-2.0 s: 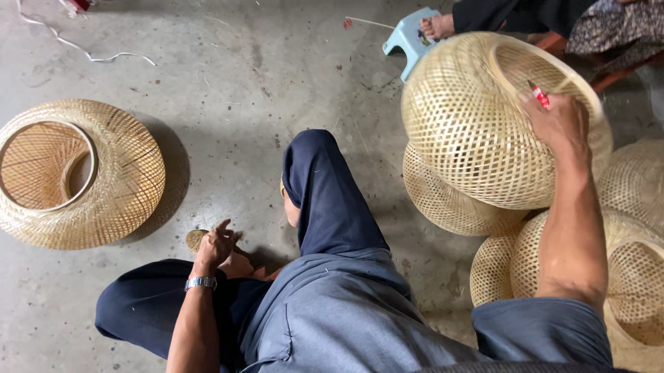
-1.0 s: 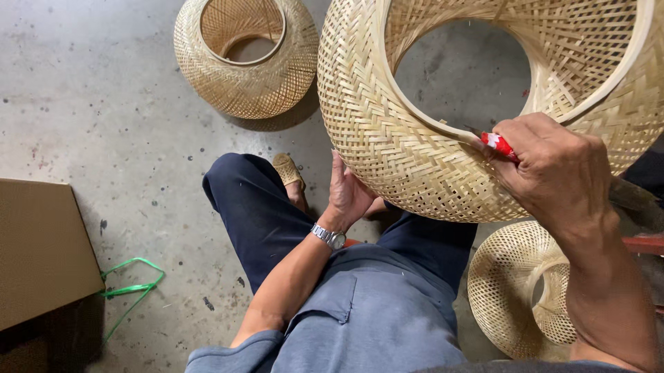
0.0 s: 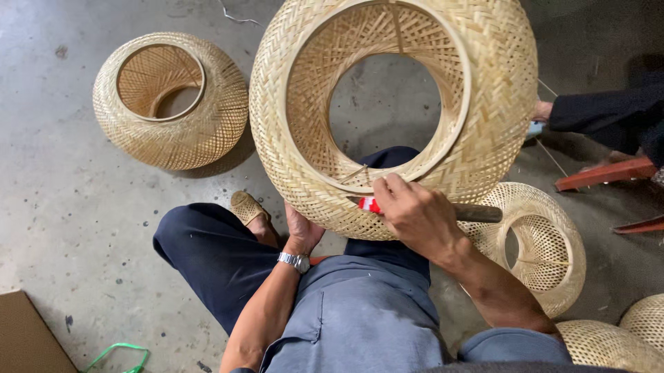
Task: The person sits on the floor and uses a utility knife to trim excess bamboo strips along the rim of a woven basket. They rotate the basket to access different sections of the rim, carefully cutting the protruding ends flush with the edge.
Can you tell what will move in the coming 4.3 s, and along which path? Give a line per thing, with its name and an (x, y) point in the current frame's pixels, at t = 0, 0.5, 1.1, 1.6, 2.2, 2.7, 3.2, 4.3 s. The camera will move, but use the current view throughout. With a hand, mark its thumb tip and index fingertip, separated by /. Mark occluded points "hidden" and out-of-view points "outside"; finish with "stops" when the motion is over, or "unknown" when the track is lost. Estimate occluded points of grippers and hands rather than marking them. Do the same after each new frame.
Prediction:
round woven bamboo basket: (394, 109) (385, 114) (367, 124) (343, 139) (372, 136) (350, 141) (352, 141) (345, 139)
knife with red-and-white wrap and wooden handle: (415, 209) (403, 206) (402, 205) (392, 211) (499, 184) (509, 172) (505, 164) (539, 144)
left hand: (287, 189)/(316, 177) (293, 188)/(319, 180) (235, 197)/(231, 195) (325, 112)/(368, 113) (368, 162)/(366, 110) (373, 164)/(363, 109) (379, 169)/(365, 111) (372, 164)/(362, 106)
right hand: (386, 203)/(386, 190) (370, 193)/(369, 183) (369, 198)/(370, 195) (361, 212)/(357, 205) (447, 185)/(448, 143) (440, 181)/(421, 140) (423, 183)/(397, 148) (488, 114)/(506, 86)

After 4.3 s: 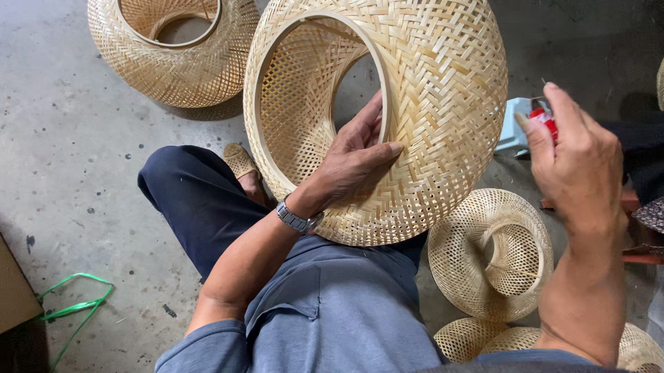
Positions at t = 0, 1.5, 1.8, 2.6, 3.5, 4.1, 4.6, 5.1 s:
round woven bamboo basket: (376, 114) (365, 114) (361, 113) (367, 113) (355, 108) (345, 109) stops
knife with red-and-white wrap and wooden handle: (571, 161) (477, 217) (554, 190) (520, 203) (514, 185) (495, 190) (495, 188) (527, 175)
left hand: (401, 146)/(399, 83) (398, 144)/(386, 82) (391, 141)/(381, 76) (387, 145)/(375, 79) (382, 141)/(367, 74) (377, 139)/(360, 74) (377, 140)/(359, 76) (390, 148)/(367, 79)
right hand: (527, 120)/(552, 95) (418, 205)/(399, 179) (512, 139)/(548, 95) (437, 183)/(450, 118) (432, 164)/(423, 127) (423, 177)/(416, 128) (422, 174)/(406, 140) (438, 177)/(456, 143)

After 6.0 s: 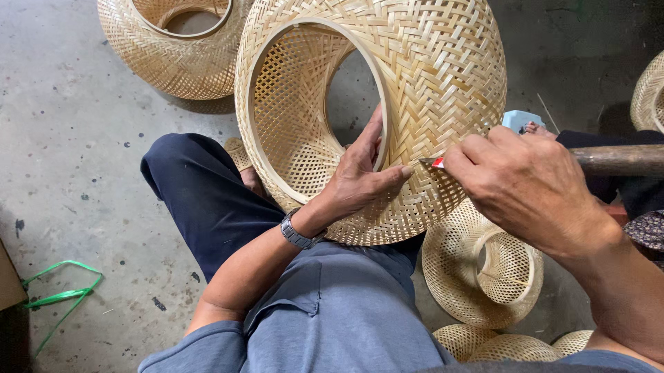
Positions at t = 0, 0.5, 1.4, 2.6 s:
knife with red-and-white wrap and wooden handle: (545, 162) (543, 167) (542, 177) (545, 184)
right hand: (466, 169)/(472, 161) (458, 156)/(472, 161) (452, 171)/(464, 172) (454, 179)/(472, 180)

